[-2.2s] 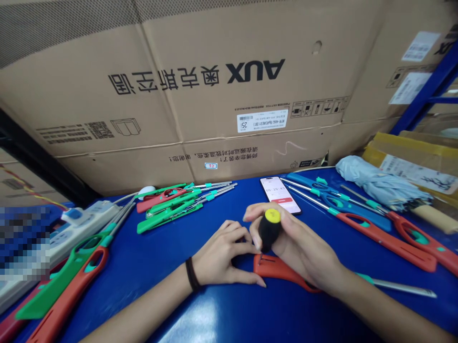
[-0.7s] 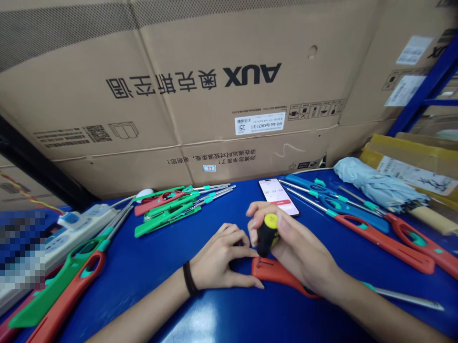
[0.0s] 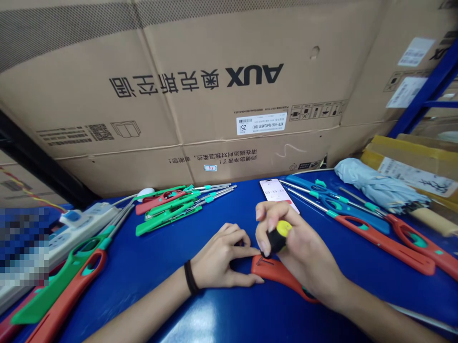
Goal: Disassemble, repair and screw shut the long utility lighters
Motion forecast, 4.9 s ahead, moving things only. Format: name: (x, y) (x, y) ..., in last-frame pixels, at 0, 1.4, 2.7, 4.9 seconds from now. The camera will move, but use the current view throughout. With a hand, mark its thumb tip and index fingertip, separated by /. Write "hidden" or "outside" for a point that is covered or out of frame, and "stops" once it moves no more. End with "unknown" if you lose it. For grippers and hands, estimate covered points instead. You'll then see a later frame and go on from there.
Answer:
black and yellow screwdriver: (278, 237) (273, 237) (273, 241) (322, 211)
red utility lighter: (286, 276) (285, 274) (273, 270) (59, 302)
left hand: (264, 287)/(262, 258) (264, 283)/(261, 256) (264, 279)/(260, 258) (78, 312)/(46, 315)
right hand: (283, 225)/(269, 227) (283, 218)/(261, 232) (253, 242)/(272, 231) (314, 192)/(322, 199)

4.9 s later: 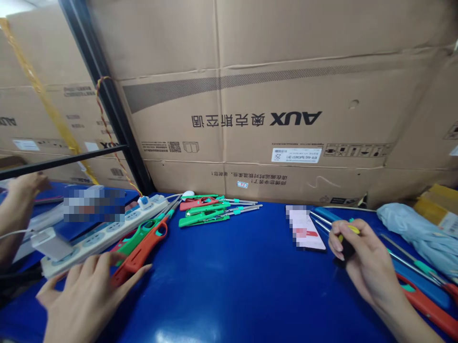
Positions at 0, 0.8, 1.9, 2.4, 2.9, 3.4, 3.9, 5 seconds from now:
black and yellow screwdriver: (347, 246) (341, 261) (324, 277) (336, 261) (318, 277) (318, 278) (311, 275) (313, 271)
red utility lighter: (142, 252) (176, 238) stops
green utility lighter body: (205, 218) (213, 223) (290, 284) (289, 272) (285, 279) stops
green lighter cover half: hidden hidden hidden (276, 234) (260, 234) stops
black piezo igniter with wires: hidden hidden hidden (300, 261) (300, 261) (300, 261) (290, 261) (287, 262)
metal lighter nozzle with clear hose: (247, 210) (248, 212) hidden hidden (365, 270) (373, 280) stops
left hand: (140, 267)/(124, 262) (211, 229)/(210, 226) (290, 296)/(285, 287) (270, 239)/(265, 241) (283, 256)/(280, 255) (278, 291)/(278, 273) (280, 294)/(279, 273) (274, 271)/(275, 268)
right hand: (339, 225)/(348, 234) (329, 231)/(334, 241) (316, 306)/(312, 283) (313, 274)/(316, 261) (305, 299)/(300, 276) (300, 291)/(303, 282) (298, 274)/(294, 276) (295, 272)/(295, 274)

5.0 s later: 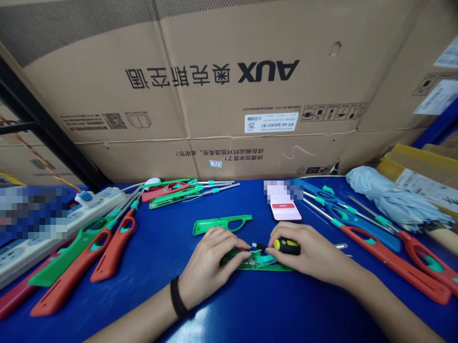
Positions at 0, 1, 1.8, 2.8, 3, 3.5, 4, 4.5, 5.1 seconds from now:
black and yellow screwdriver: (288, 247) (295, 237) (293, 253) (289, 250) (290, 253) (286, 259) stops
green utility lighter body: (258, 262) (259, 254) (247, 242) (251, 254) (251, 258) (247, 264) (247, 265) stops
black piezo igniter with wires: (260, 247) (267, 233) (267, 258) (271, 283) stops
clear lighter fuel tank: (248, 261) (248, 261) (248, 261) (248, 261) (235, 258) (235, 265) (233, 268) (232, 272) (232, 272)
metal lighter nozzle with clear hose: (340, 246) (340, 246) (350, 250) (329, 238) stops
left hand: (249, 254)/(250, 251) (251, 266)/(246, 253) (243, 252)/(240, 241) (226, 239)/(226, 243) (227, 247)/(228, 251) (221, 254)/(224, 257) (222, 258)/(224, 261) (223, 253)/(226, 256) (242, 287)/(236, 265)
right hand: (272, 251)/(271, 252) (274, 239)/(277, 242) (279, 261)/(280, 263) (274, 261)/(272, 257) (274, 261)/(272, 259) (272, 269)/(270, 266) (272, 267)/(270, 269) (272, 268)/(271, 271) (272, 264)/(271, 266)

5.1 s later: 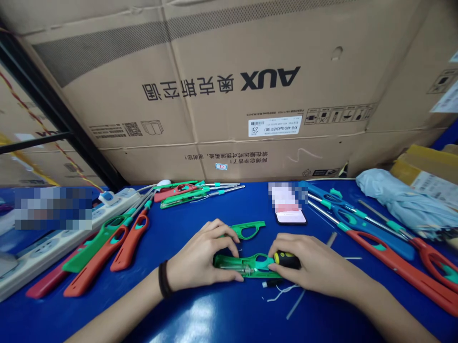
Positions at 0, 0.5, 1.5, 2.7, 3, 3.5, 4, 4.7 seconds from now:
black and yellow screwdriver: (288, 260) (291, 254) (293, 241) (290, 270) (290, 269) (293, 258) (290, 258) (290, 260)
green utility lighter body: (249, 267) (253, 259) stops
black piezo igniter with wires: (271, 283) (271, 283) (271, 283) (272, 283) (268, 278) (269, 261) stops
clear lighter fuel tank: (235, 270) (235, 249) (236, 252) (235, 251) (236, 255) (238, 258) (240, 259) (241, 261)
teal lighter trigger: (263, 265) (266, 256) (269, 239) stops
left hand: (243, 284)/(238, 263) (236, 252)/(234, 247) (238, 256)/(241, 250) (235, 258)/(246, 237) (239, 261)/(244, 249) (240, 262)/(245, 254) (249, 271)/(250, 254) (252, 274)/(251, 257)
right hand: (273, 264)/(272, 266) (281, 257)/(278, 259) (277, 241)/(277, 241) (276, 296)/(273, 280) (272, 282)/(272, 280) (278, 264)/(274, 265) (275, 265)/(274, 267) (277, 266)/(274, 269)

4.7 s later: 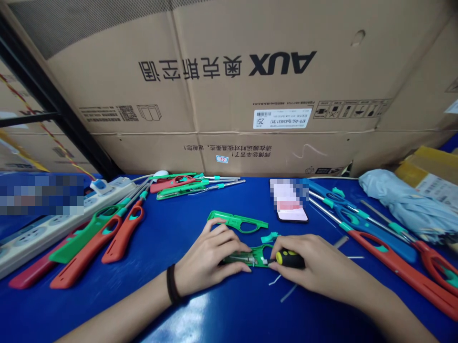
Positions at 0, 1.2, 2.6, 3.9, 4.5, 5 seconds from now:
black and yellow screwdriver: (291, 259) (296, 249) (281, 258) (290, 240) (298, 236) (283, 245)
black piezo igniter with wires: (268, 262) (272, 249) (259, 257) (259, 254) (259, 255) (260, 259)
clear lighter fuel tank: (240, 257) (237, 265) (239, 265) (244, 265) (244, 267) (246, 269)
teal lighter trigger: (270, 238) (270, 238) (270, 238) (269, 240) (260, 240) (269, 242)
left hand: (252, 272)/(251, 254) (237, 264)/(239, 264) (244, 267)/(244, 266) (244, 268)/(258, 260) (244, 268)/(258, 258) (244, 270)/(262, 261)
right hand: (278, 264)/(275, 267) (278, 252)/(276, 250) (266, 261)/(264, 262) (273, 243)/(270, 239) (279, 236)/(277, 238) (275, 247)/(259, 241)

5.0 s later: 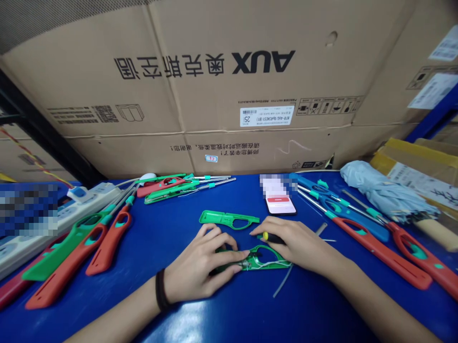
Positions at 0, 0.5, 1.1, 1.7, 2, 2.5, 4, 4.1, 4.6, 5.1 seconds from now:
black and yellow screwdriver: (273, 238) (293, 220) (292, 239) (290, 238) (286, 240) (292, 245) (290, 251) (290, 251) (286, 254) (285, 254)
teal lighter trigger: (260, 236) (279, 232) (261, 243) (254, 234) (255, 239) (263, 248) (270, 234) stops
left hand: (237, 266)/(254, 255) (237, 265)/(247, 245) (267, 250)/(268, 236) (254, 240)/(257, 225) (256, 244)/(257, 234) (256, 271)/(256, 254) (262, 269)/(260, 262) (263, 269)/(260, 263) (255, 262)/(259, 264) (252, 264)/(259, 264)
right hand: (267, 241)/(251, 237) (271, 220)/(268, 220) (271, 241)/(268, 243) (268, 240)/(262, 237) (266, 247)/(259, 241) (279, 252)/(271, 254) (278, 259)/(278, 263) (277, 258)/(278, 264) (274, 262)/(273, 265) (272, 261)/(270, 265)

